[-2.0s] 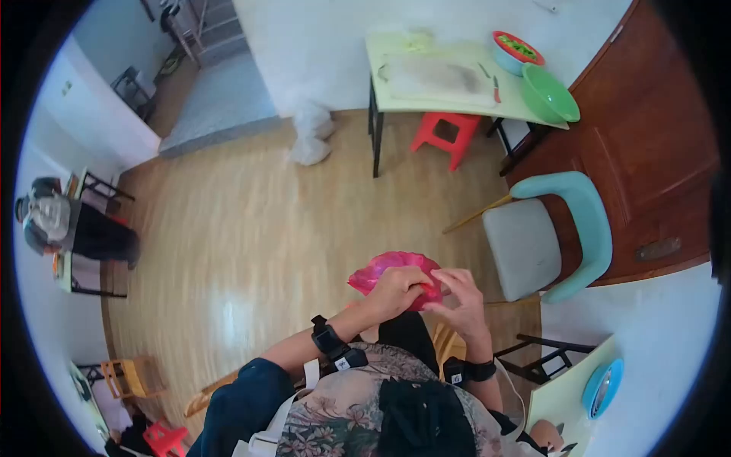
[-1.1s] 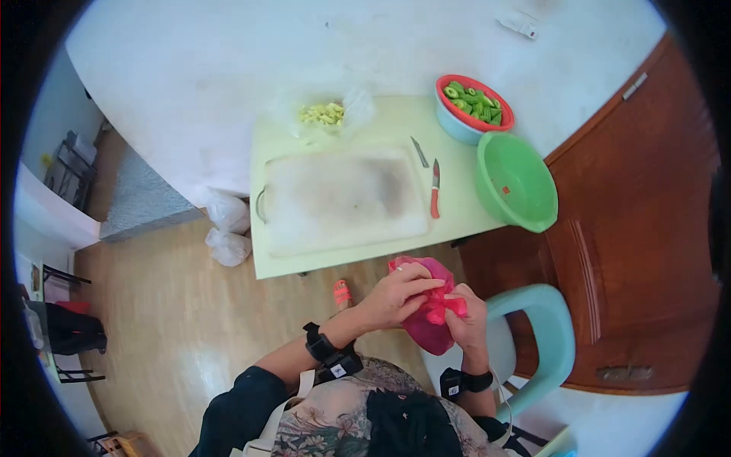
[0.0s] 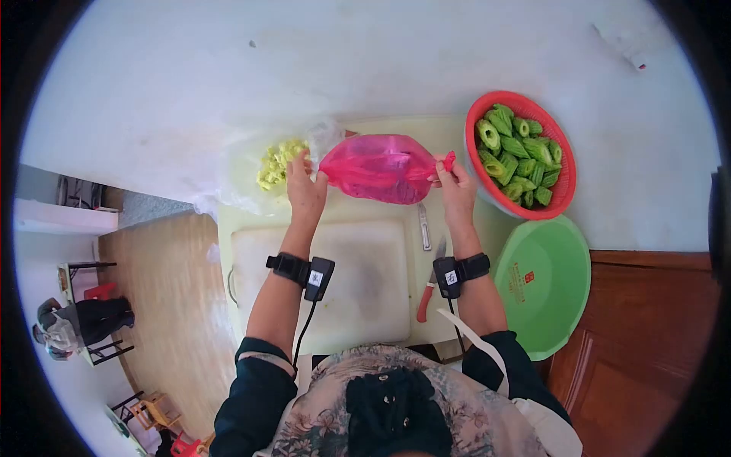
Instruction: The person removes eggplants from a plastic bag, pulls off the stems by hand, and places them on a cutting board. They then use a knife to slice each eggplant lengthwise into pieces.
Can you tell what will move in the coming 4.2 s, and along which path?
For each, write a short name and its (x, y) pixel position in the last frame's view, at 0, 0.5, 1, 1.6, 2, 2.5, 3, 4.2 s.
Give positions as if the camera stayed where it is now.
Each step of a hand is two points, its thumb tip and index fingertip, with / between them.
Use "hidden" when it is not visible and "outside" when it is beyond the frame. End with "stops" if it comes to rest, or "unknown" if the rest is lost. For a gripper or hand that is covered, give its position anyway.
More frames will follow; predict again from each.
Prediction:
pink plastic bag: (380, 168) (382, 179) (373, 181) (382, 177) (381, 172) (382, 168) (372, 160) (348, 158)
small streaked purple eggplant: hidden hidden hidden (377, 164) (377, 164) (377, 164) hidden (396, 143)
green eggplant stem: hidden hidden hidden (356, 176) (356, 176) (356, 176) hidden (373, 107)
left hand: (317, 176)/(315, 160) (346, 203)/(350, 190) (350, 219)/(338, 210) (340, 198)/(339, 188) (337, 186)/(339, 175) (335, 180)/(339, 169) (331, 183)/(331, 178) (326, 161)/(317, 159)
right hand: (437, 163)/(434, 154) (441, 166)/(441, 157) (381, 211)/(375, 200) (432, 167)/(424, 157) (425, 160)/(416, 151) (424, 153)/(423, 159) (397, 150)/(408, 141) (380, 140)/(375, 144)

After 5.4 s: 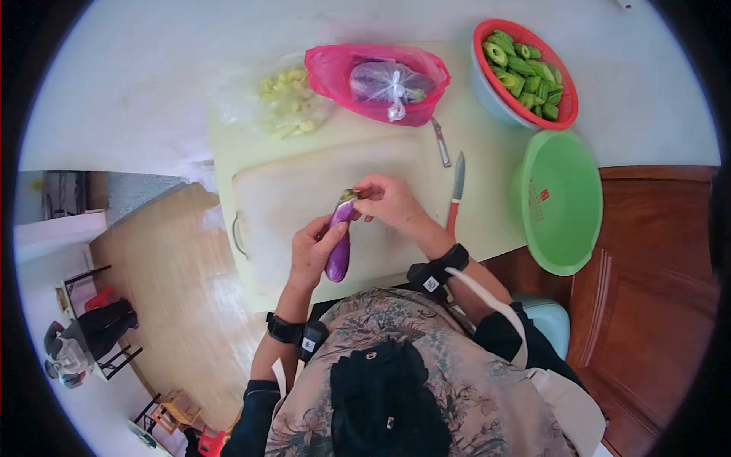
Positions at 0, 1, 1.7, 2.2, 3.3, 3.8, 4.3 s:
small streaked purple eggplant: (339, 238) (346, 242) (332, 239) (333, 243) (341, 241) (310, 232) (317, 235)
green eggplant stem: (348, 197) (362, 201) (366, 206) (357, 217) (361, 209) (357, 206) (348, 183)
left hand: (341, 224)/(343, 218) (358, 225)/(362, 226) (342, 237)/(337, 228) (343, 243)/(336, 235) (339, 249)/(332, 232) (299, 230)/(298, 216) (287, 229)/(300, 214)
right hand: (356, 203)/(352, 193) (371, 195)/(366, 196) (364, 218)/(352, 211) (362, 224)/(351, 220) (354, 220)/(357, 227) (346, 210)/(342, 213) (328, 196)/(322, 193)

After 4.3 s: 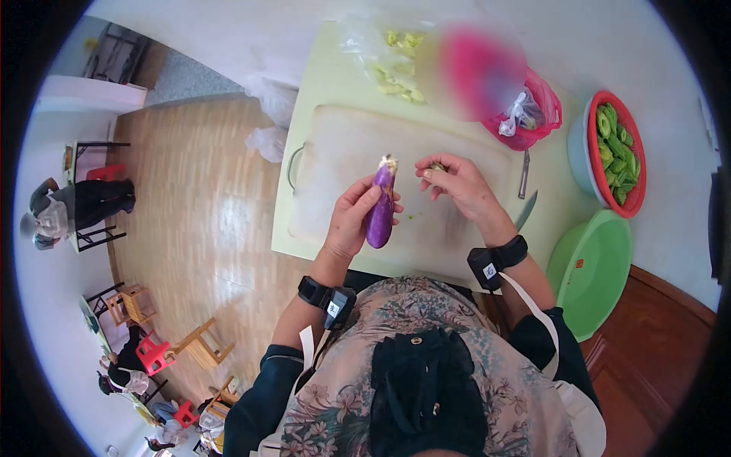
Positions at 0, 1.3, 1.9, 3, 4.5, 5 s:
clear plastic bag: (520, 112) (520, 112) (520, 112) (533, 70) (451, 170) (447, 170)
small streaked purple eggplant: (382, 203) (373, 196) (376, 188) (398, 138) (379, 142) (379, 142)
green eggplant stem: (436, 169) (457, 72) (390, 39) stops
left hand: (371, 185)/(387, 177) (360, 172)/(392, 169) (366, 170)/(387, 169) (403, 148)/(396, 128) (451, 167)/(459, 150) (455, 168)/(455, 164)
right hand: (426, 173)/(418, 167) (460, 63)/(447, 65) (480, 144)/(475, 142) (566, 90)/(566, 88) (474, 176)/(470, 161) (472, 160)/(473, 155)

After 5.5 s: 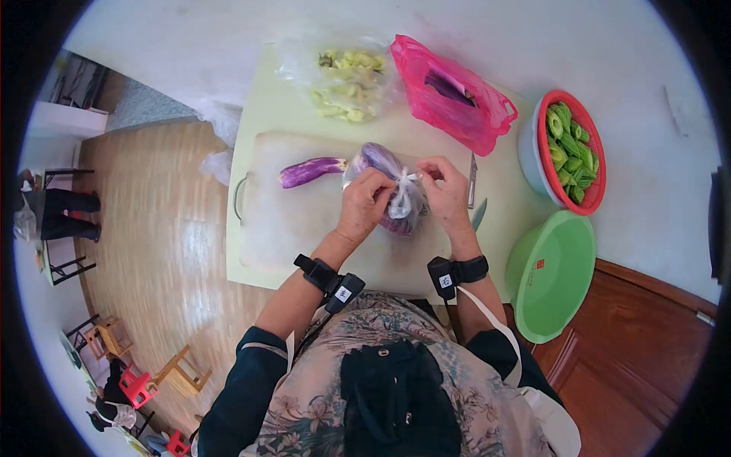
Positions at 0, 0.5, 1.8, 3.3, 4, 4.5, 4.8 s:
clear plastic bag: (392, 191) (398, 196) (407, 164) (414, 164) (426, 153) (444, 161) (449, 161)
dark brownish-purple eggplant: hidden hidden (405, 168) (409, 184) (416, 177) (368, 198) (368, 198)
small curved purple eggplant: hidden hidden hidden (416, 145) (413, 132) (408, 123) (408, 123)
left hand: (389, 190)/(390, 186) (378, 175)/(388, 160) (328, 122)/(327, 114) (371, 174)/(365, 166) (370, 152)/(372, 153) (375, 134)/(384, 127) (384, 133)/(389, 124)
right hand: (421, 172)/(421, 163) (452, 171)/(455, 160) (465, 167)/(469, 155) (463, 159)/(460, 161) (493, 157)/(487, 162) (536, 161)/(529, 158) (547, 160)/(540, 156)

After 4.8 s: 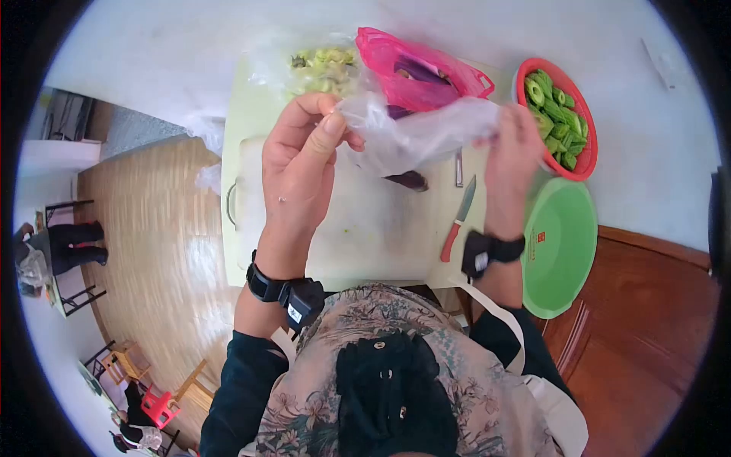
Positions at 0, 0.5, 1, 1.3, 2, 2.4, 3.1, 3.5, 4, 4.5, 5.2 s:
pink plastic bag: (423, 72) (423, 72) (423, 72) (423, 72) (430, 81) (425, 89) (442, 79) (446, 69) (432, 79) (403, 72) (395, 79)
clear plastic bag: (413, 135) (394, 107) (369, 153) (352, 86) (313, 52) (322, 33) (279, 59) stops
long slender purple eggplant: hidden hidden hidden hidden (434, 76) (424, 77) (439, 61) (439, 74) (438, 96) (437, 129) (303, 190)
thick purple eggplant: hidden hidden hidden hidden (437, 94) (423, 93) (444, 80) (449, 91) (458, 109) (470, 138) (351, 189)
left hand: (336, 115)/(342, 105) (340, 129)/(352, 126) (363, 194)/(353, 166) (308, 90)/(318, 67) (301, 43)/(299, 34) (309, 34)/(306, 19) (289, 103)/(291, 82) (337, 186)/(341, 169) (424, 136)/(415, 129) (342, 65)/(349, 66) (298, 195)/(315, 176)
right hand: (519, 121)/(511, 118) (439, 144)/(439, 142) (368, 203)/(363, 196) (412, 163)/(407, 153) (434, 139)/(424, 126) (431, 112)/(434, 75) (444, 96)/(444, 71) (450, 78)/(445, 70) (437, 87)/(427, 77) (483, 142)/(450, 134) (357, 212)/(332, 182)

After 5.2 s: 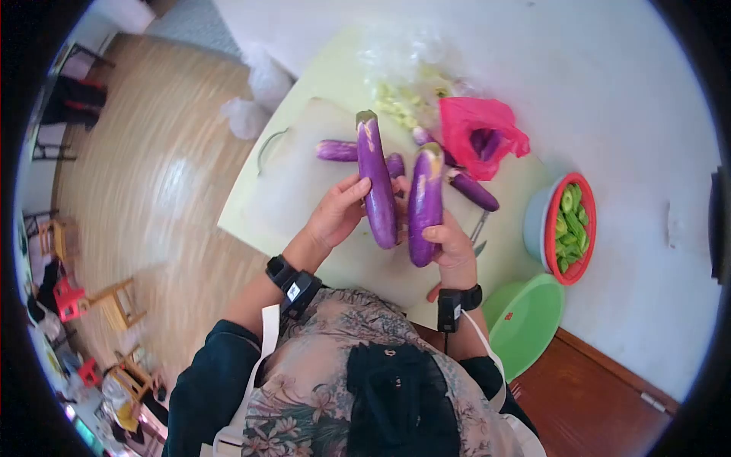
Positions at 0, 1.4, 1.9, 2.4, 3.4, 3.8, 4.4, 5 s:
pink plastic bag: (480, 135) (480, 135) (480, 135) (477, 135) (529, 214) (512, 218) (509, 238) (500, 247)
long slender purple eggplant: (376, 181) (315, 152) (347, 185) (356, 178) (323, 181) (324, 193) stops
thick purple eggplant: (426, 206) (338, 191) (325, 205) (332, 199) (324, 203) (331, 216) (323, 218) (323, 218)
deep purple eggplant: (485, 144) (485, 144) (485, 144) (481, 141) (518, 202) (494, 214) (486, 226) hidden
left hand: (370, 182)/(386, 174) (307, 186)/(334, 170) (331, 196)/(351, 177) (339, 201)/(357, 175) (316, 223)/(320, 170) (322, 240)/(338, 181) (414, 257)/(416, 220) (449, 259)/(444, 260)
right hand: (427, 229)/(401, 188) (339, 224)/(360, 179) (467, 170)/(465, 163) (469, 144)/(486, 134) (480, 238)/(492, 215) (466, 259)/(473, 234) (453, 288)/(452, 262) (462, 312)/(449, 285)

